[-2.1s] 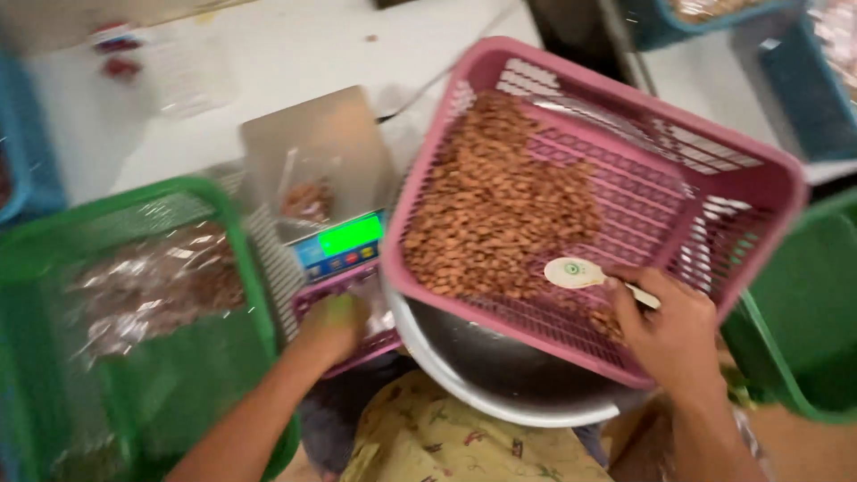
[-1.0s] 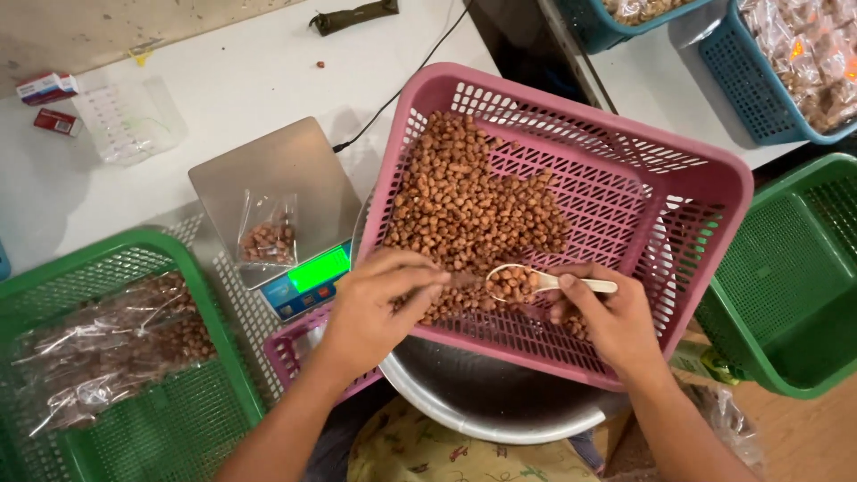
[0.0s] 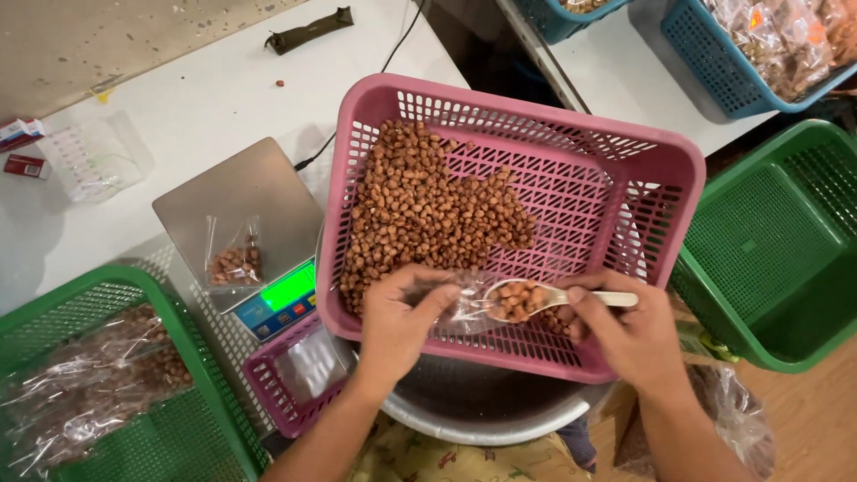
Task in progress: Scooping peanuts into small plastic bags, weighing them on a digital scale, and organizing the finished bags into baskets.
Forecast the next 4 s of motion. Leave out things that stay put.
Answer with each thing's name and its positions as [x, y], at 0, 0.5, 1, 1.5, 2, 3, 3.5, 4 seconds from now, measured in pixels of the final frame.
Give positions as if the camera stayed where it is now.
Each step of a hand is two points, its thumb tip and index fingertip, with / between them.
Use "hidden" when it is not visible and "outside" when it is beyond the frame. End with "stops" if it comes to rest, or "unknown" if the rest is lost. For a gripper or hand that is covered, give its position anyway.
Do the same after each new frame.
white plastic spoon: [552, 297] [579, 265] [569, 268] [546, 280] [531, 301] [531, 270] [574, 270] [523, 285]
small clear bag of peanuts: [234, 258] [234, 258] [234, 258] [177, 223] [344, 276] [456, 299] [231, 240] [234, 261]
small clear bag of peanuts: [466, 303] [491, 295] [307, 275] [228, 263] [228, 263] [228, 263] [200, 249] [166, 231]
left hand: [460, 292]/[455, 281] [510, 321]/[504, 288] [319, 277]/[328, 284] [204, 227]/[185, 199] [359, 314]/[287, 224] [472, 323]/[466, 262] [235, 205]/[248, 246] [188, 238]/[150, 210]
right hand: [573, 296]/[563, 288] [599, 289]/[596, 286] [594, 270]/[592, 262] [563, 283]/[569, 272] [553, 306]/[539, 294] [559, 294]/[542, 288] [595, 268]/[595, 263] [534, 287]/[536, 277]

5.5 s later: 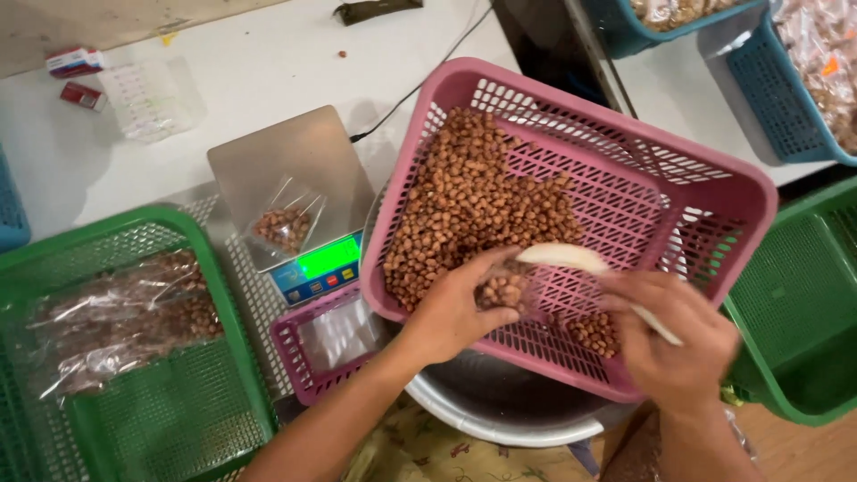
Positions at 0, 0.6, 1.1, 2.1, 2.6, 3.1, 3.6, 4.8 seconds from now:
white plastic spoon: [595, 269] [620, 267] [596, 270] [605, 251] [610, 268] [595, 314] [519, 278] [600, 278]
small clear bag of peanuts: [287, 222] [234, 202] [180, 180] [94, 423] [101, 419] [109, 413] stops
small clear bag of peanuts: [505, 288] [291, 221] [270, 210] stops
small clear bag of peanuts: hidden hidden hidden hidden hidden hidden [391, 265] [525, 288]
left hand: [518, 321]/[521, 249] [293, 170]/[289, 201] [185, 162]/[159, 171] [93, 442]/[92, 426] [158, 371]/[152, 358] [298, 327]/[307, 325] [377, 288]/[346, 215] [537, 317]/[536, 285]
right hand: [608, 294]/[609, 289] [642, 271]/[642, 264] [619, 270]/[619, 263] [626, 250]/[627, 241] [635, 275]/[629, 263] [605, 317]/[613, 308] [514, 281]/[504, 275] [611, 309]/[607, 296]

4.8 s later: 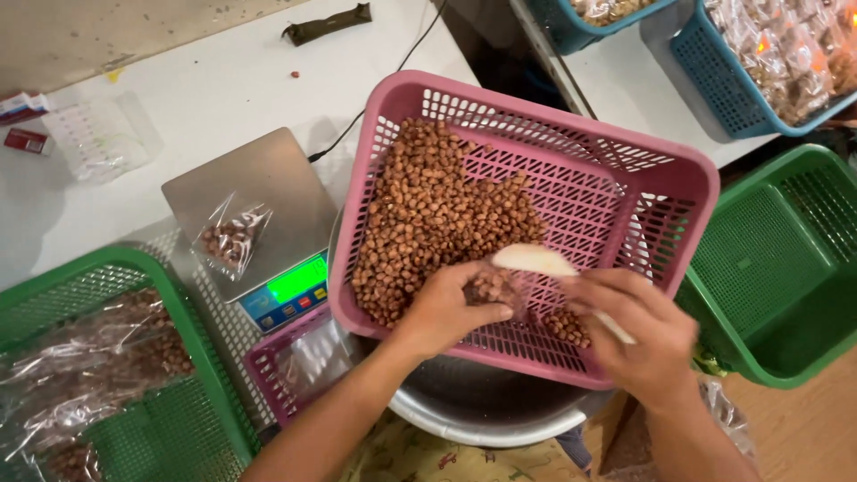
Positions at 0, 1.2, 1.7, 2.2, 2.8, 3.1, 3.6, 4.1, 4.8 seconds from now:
white plastic spoon: [562, 272] [555, 274] [563, 258] [561, 267] [541, 302] [485, 278] [518, 276] [558, 286] [604, 261]
small clear bag of peanuts: [232, 238] [133, 227] [68, 475] [69, 472] stops
small clear bag of peanuts: [495, 288] [234, 238] stops
small clear bag of peanuts: hidden hidden hidden hidden hidden [348, 264] [428, 289] [482, 293] [470, 282]
left hand: [509, 315]/[506, 284] [126, 215]/[121, 208] [106, 476]/[87, 446] [130, 421]/[70, 423] [296, 304]/[275, 311] [351, 287]/[326, 288] [406, 296]/[416, 288] [480, 291]/[477, 274] [490, 306]/[486, 260]
right hand: [576, 301]/[570, 289] [573, 273]/[571, 268] [571, 261]/[578, 244] [580, 270]/[579, 264] [550, 303]/[549, 297] [484, 278]/[475, 278] [539, 270]/[528, 264] [583, 287]/[571, 278] [627, 276]/[624, 268]

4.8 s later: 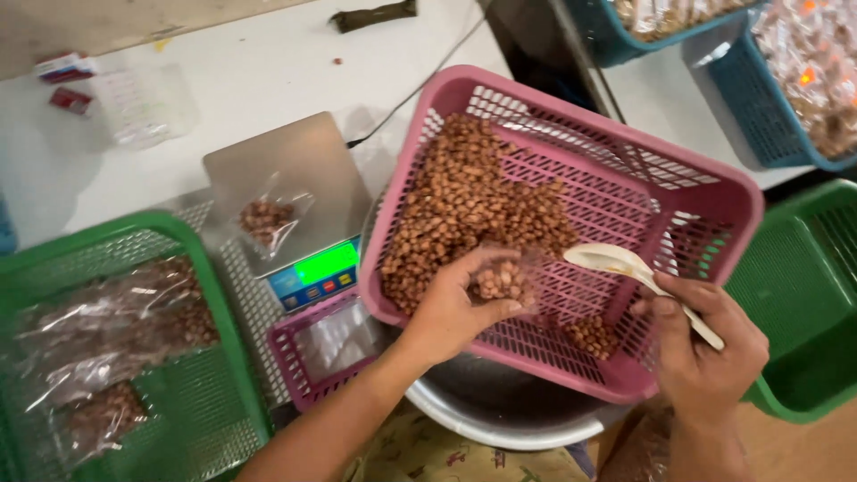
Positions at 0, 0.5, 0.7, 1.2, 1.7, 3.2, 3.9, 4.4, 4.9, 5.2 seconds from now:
white plastic spoon: [640, 273] [613, 271] [600, 278] [532, 299] [574, 292] [541, 294] [576, 283] [605, 260] [584, 242] [566, 256]
small clear bag of peanuts: [270, 218] [264, 184] [262, 169] [336, 233] [467, 290] [270, 227] stops
small clear bag of peanuts: [503, 281] [275, 208] [269, 222] [269, 222] [269, 222] [236, 186] [462, 292] [472, 303] [98, 420] [83, 406]
left hand: [520, 308]/[519, 261] [278, 166]/[283, 187] [287, 179]/[277, 166] [345, 266]/[252, 169] [473, 321]/[484, 250] [260, 207]/[224, 162] [474, 316]/[472, 242] [467, 296]/[478, 286] [122, 424]/[127, 414] [130, 390]/[77, 389]
right hand: [664, 290]/[660, 282] [634, 279]/[635, 267] [619, 280]/[614, 271] [547, 304]/[541, 295] [596, 291]/[585, 283] [556, 301]/[552, 290] [594, 294]/[588, 279] [638, 279]/[622, 277] [617, 268]/[606, 243] [585, 263]/[585, 251]

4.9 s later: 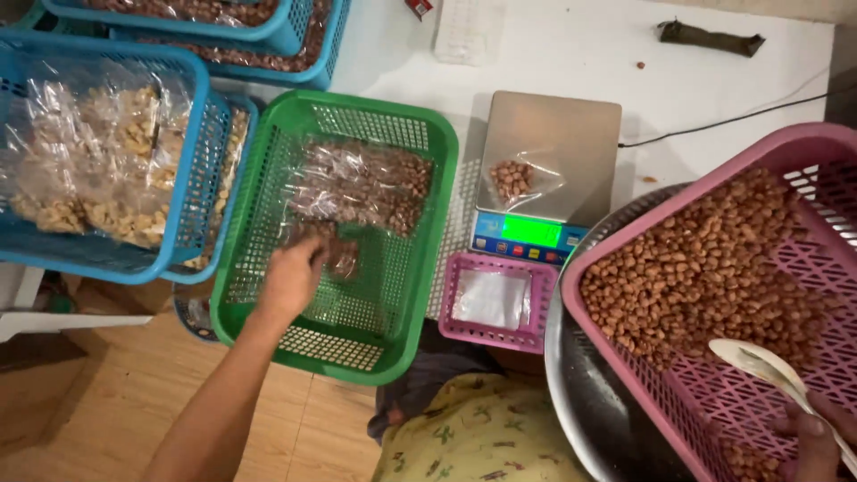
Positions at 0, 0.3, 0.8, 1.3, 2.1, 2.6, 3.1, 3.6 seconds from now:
white plastic spoon: [782, 379] [789, 380] [777, 411] [699, 350] [835, 426] outside outside [805, 413]
small clear bag of peanuts: [518, 178] [518, 178] [518, 178] [518, 178] [518, 178] [518, 178] [504, 154] [489, 127]
small clear bag of peanuts: hidden hidden [501, 298] [614, 261] [751, 368] [767, 369] [550, 178] [530, 183]
left hand: [323, 256]/[329, 251] [336, 236]/[311, 212] [475, 295]/[471, 309] [592, 269]/[575, 243] [731, 357]/[734, 341] [758, 407]/[770, 374] [570, 160]/[552, 194] [497, 113]/[499, 115]
right hand: [812, 432]/[810, 398] [814, 403]/[817, 391] [808, 436]/[802, 420] [682, 345]/[672, 335] outside outside outside [834, 440]/[831, 425]

